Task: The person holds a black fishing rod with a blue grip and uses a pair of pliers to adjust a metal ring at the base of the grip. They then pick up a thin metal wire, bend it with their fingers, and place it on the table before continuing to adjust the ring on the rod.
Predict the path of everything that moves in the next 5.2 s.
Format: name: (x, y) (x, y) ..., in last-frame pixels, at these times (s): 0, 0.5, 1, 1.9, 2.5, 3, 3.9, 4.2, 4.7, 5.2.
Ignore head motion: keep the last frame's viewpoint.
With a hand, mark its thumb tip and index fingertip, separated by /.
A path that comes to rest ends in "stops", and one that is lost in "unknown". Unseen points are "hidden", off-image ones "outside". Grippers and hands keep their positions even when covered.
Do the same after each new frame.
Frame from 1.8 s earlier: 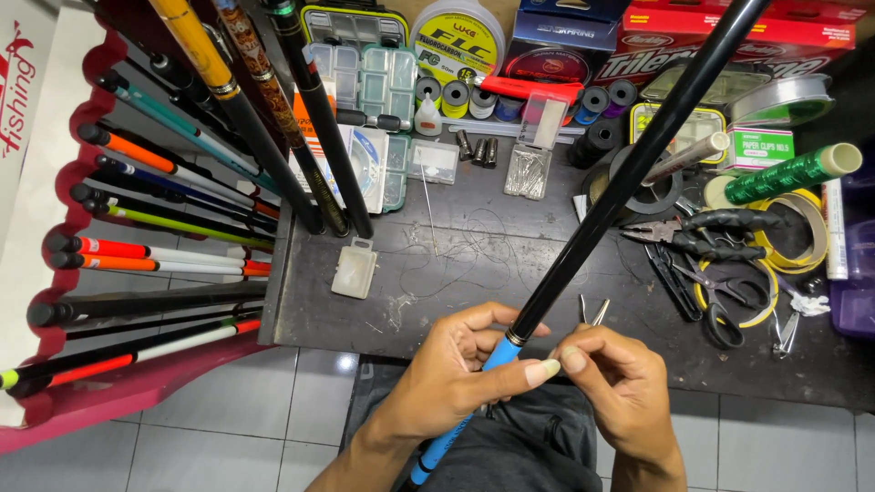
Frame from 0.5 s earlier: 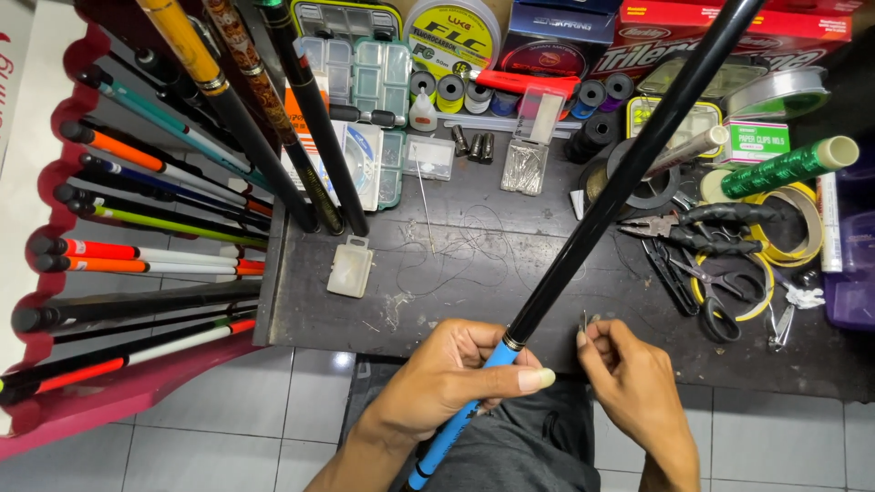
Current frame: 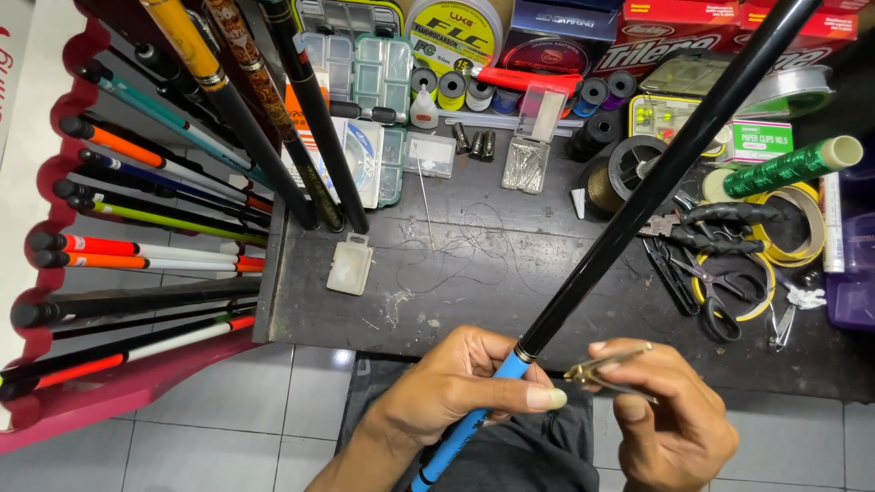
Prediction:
black fishing rod with blue grip: (525, 351) (522, 346) (522, 346) (521, 345) (518, 323) (524, 328) (524, 334) stops
metal nail clippers: (608, 372) (571, 382) (567, 382) (562, 380) (617, 379) (589, 377) (587, 392) (587, 393) (578, 394) (560, 383)
left hand: (550, 399)/(548, 400) (548, 392)/(550, 388) (547, 394)/(559, 381) (547, 387)/(544, 386) (553, 357)/(552, 343) (534, 354)/(514, 286) (513, 353)/(537, 333) (516, 357)/(538, 333) (514, 360)/(538, 334) (518, 368)/(538, 328)
right hand: (630, 399)/(610, 373) (571, 423)/(630, 403) (561, 420)/(617, 404) (565, 414)/(613, 397) (613, 414)/(676, 395) (576, 410)/(635, 390) (580, 427)/(638, 406) (583, 428)/(641, 407) (571, 433)/(631, 410) (551, 416)/(605, 403)

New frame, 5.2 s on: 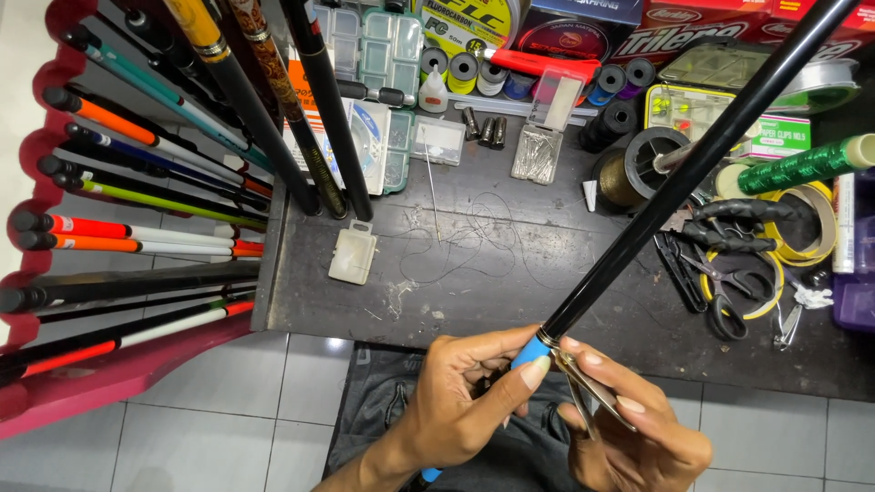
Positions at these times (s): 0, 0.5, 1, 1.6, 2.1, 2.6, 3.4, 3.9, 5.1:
black fishing rod with blue grip: (547, 336) (546, 337) (545, 337) (547, 337) (547, 338) (548, 337) (533, 322) (586, 346) (663, 348)
metal nail clippers: (587, 388) (584, 389) (584, 388) (587, 390) (586, 391) (586, 390) (596, 315) (602, 310) (602, 310)
left hand: (539, 368)/(557, 327) (540, 369)/(557, 326) (539, 367)/(555, 327) (542, 370)/(552, 325) (542, 370)/(549, 324) (542, 370)/(550, 325) (534, 351)/(506, 278) (580, 373)/(552, 310) (622, 438)/(617, 406)
right hand: (570, 419)/(631, 408) (565, 423)/(623, 408) (567, 419)/(621, 407) (570, 422)/(631, 407) (570, 420)/(626, 404) (572, 416)/(625, 405) (577, 316)/(610, 286) (671, 314)/(617, 294) (656, 375)/(611, 323)

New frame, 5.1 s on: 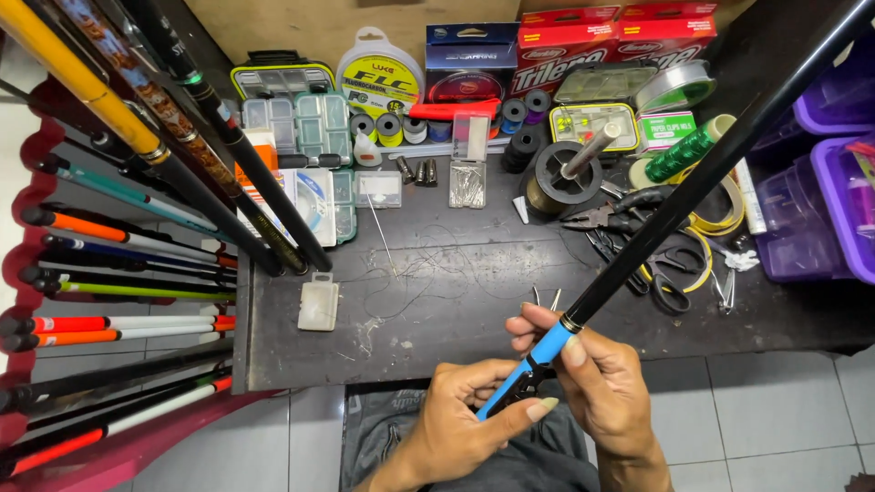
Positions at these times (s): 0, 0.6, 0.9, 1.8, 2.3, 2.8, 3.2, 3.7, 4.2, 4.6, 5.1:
black fishing rod with blue grip: (570, 323) (566, 318) (571, 324) (578, 336) (579, 340) (576, 341) (573, 344) (563, 351) (494, 377) (476, 377) (479, 386)
left hand: (546, 407)/(545, 383) (550, 388)/(533, 364) (550, 393)/(529, 362) (545, 409)/(525, 367) (544, 407)/(516, 379) (531, 421)/(516, 403) (543, 441)/(534, 419) (536, 441)/(499, 386) (484, 439)/(469, 426) (452, 429)/(433, 414) (421, 420)/(410, 411)
right hand: (568, 347)/(531, 312) (566, 339)/(527, 311) (572, 345)/(531, 315) (579, 356)/(537, 324) (579, 360)/(536, 329) (575, 364)/(534, 330) (574, 364)/(530, 332) (541, 374)/(519, 351) (525, 392)/(495, 346) (621, 354)/(580, 324) (674, 337)/(632, 303)

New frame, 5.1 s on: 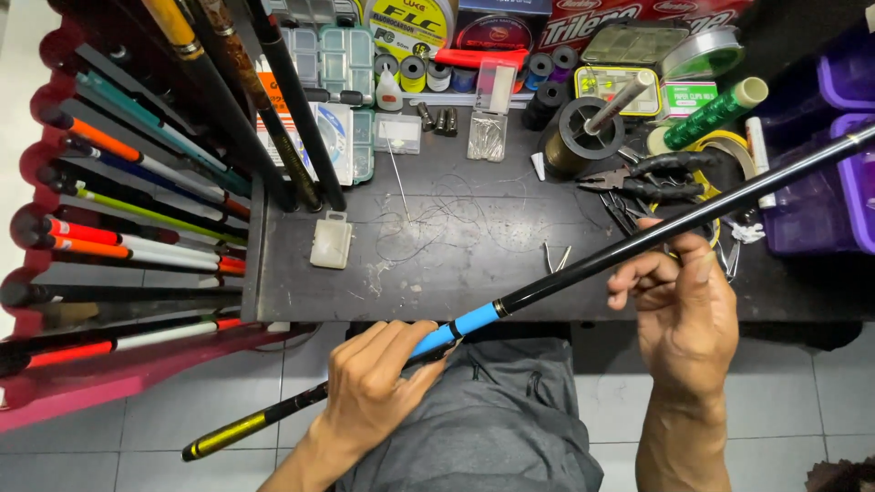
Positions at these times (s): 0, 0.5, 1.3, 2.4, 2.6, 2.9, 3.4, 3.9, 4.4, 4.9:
black fishing rod with blue grip: (500, 309) (566, 380) (587, 308) (581, 273) stops
thin dark thread: hidden hidden hidden hidden (593, 209) (596, 201) (639, 175) (676, 149) (603, 204) (581, 222)
left hand: (440, 341)/(431, 330) (487, 401)/(486, 364) (525, 327)/(523, 301) (538, 296)/(524, 266) (540, 293)/(525, 264) (539, 296)/(525, 264) (538, 298)/(527, 265) (551, 303)/(528, 260) (562, 219)/(548, 190) (571, 238)/(578, 224)
right hand: (701, 264)/(657, 238) (791, 374)/(740, 355) (731, 315)/(700, 339) (593, 218)/(608, 219) (585, 211)/(605, 220) (601, 207)/(605, 219) (644, 179)/(645, 185) (682, 150)/(681, 160) (617, 209)/(618, 212) (586, 218)/(587, 230)

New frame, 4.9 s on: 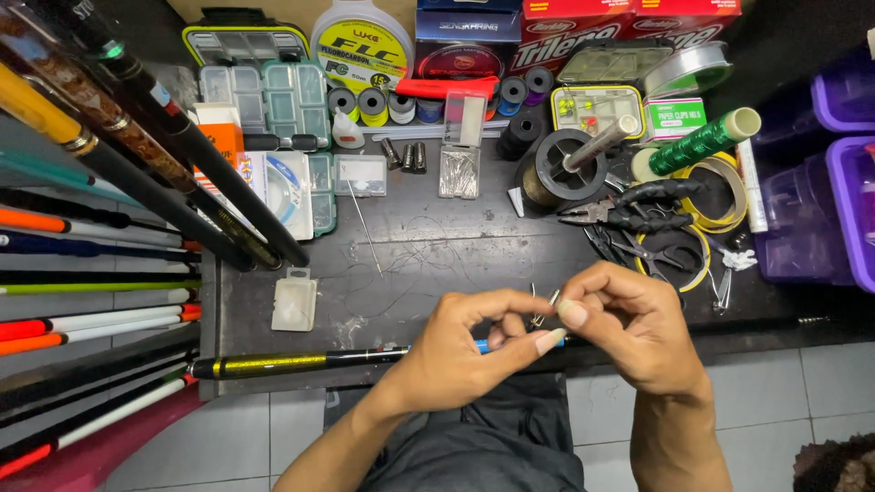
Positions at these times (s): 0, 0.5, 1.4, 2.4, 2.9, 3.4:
thin dark thread: (561, 314) (512, 314) (532, 343) (543, 438) (588, 381) (603, 343)
left hand: (550, 341)/(557, 321) (428, 339)/(436, 344) (300, 396)/(307, 411) (219, 431)/(224, 442) (343, 320)/(334, 339) (475, 276)/(461, 296)
right hand: (566, 308)/(568, 317) (600, 295)/(592, 292) (777, 292)/(773, 290) unknown

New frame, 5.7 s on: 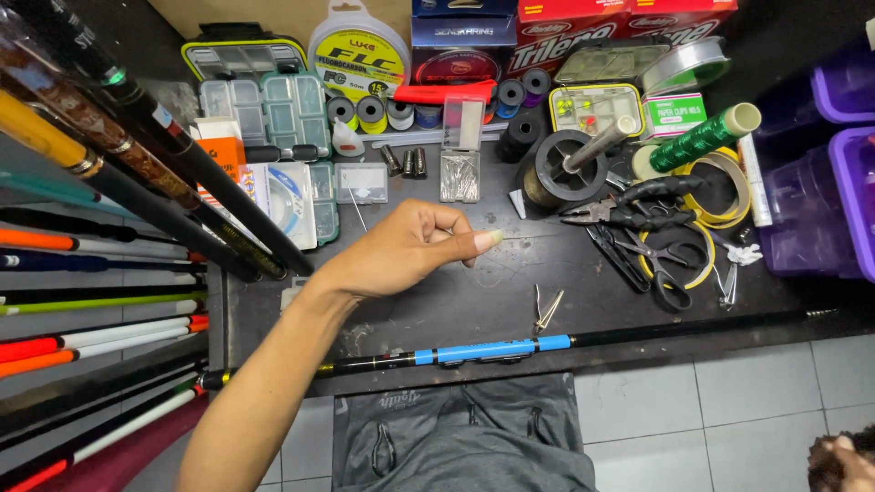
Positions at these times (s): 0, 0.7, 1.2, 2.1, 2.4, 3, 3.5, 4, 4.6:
thin dark thread: (656, 335) (602, 277) (571, 249) (605, 266) (620, 276) (448, 212) (486, 261) (539, 268) (510, 262)
left hand: (492, 239)/(466, 266) (557, 265)/(514, 291) (498, 253)/(473, 279) (410, 219)/(389, 257) (397, 212)/(380, 252) (431, 216)/(403, 256) (468, 244)/(452, 280) (367, 204)/(373, 235) (306, 167)/(324, 198)

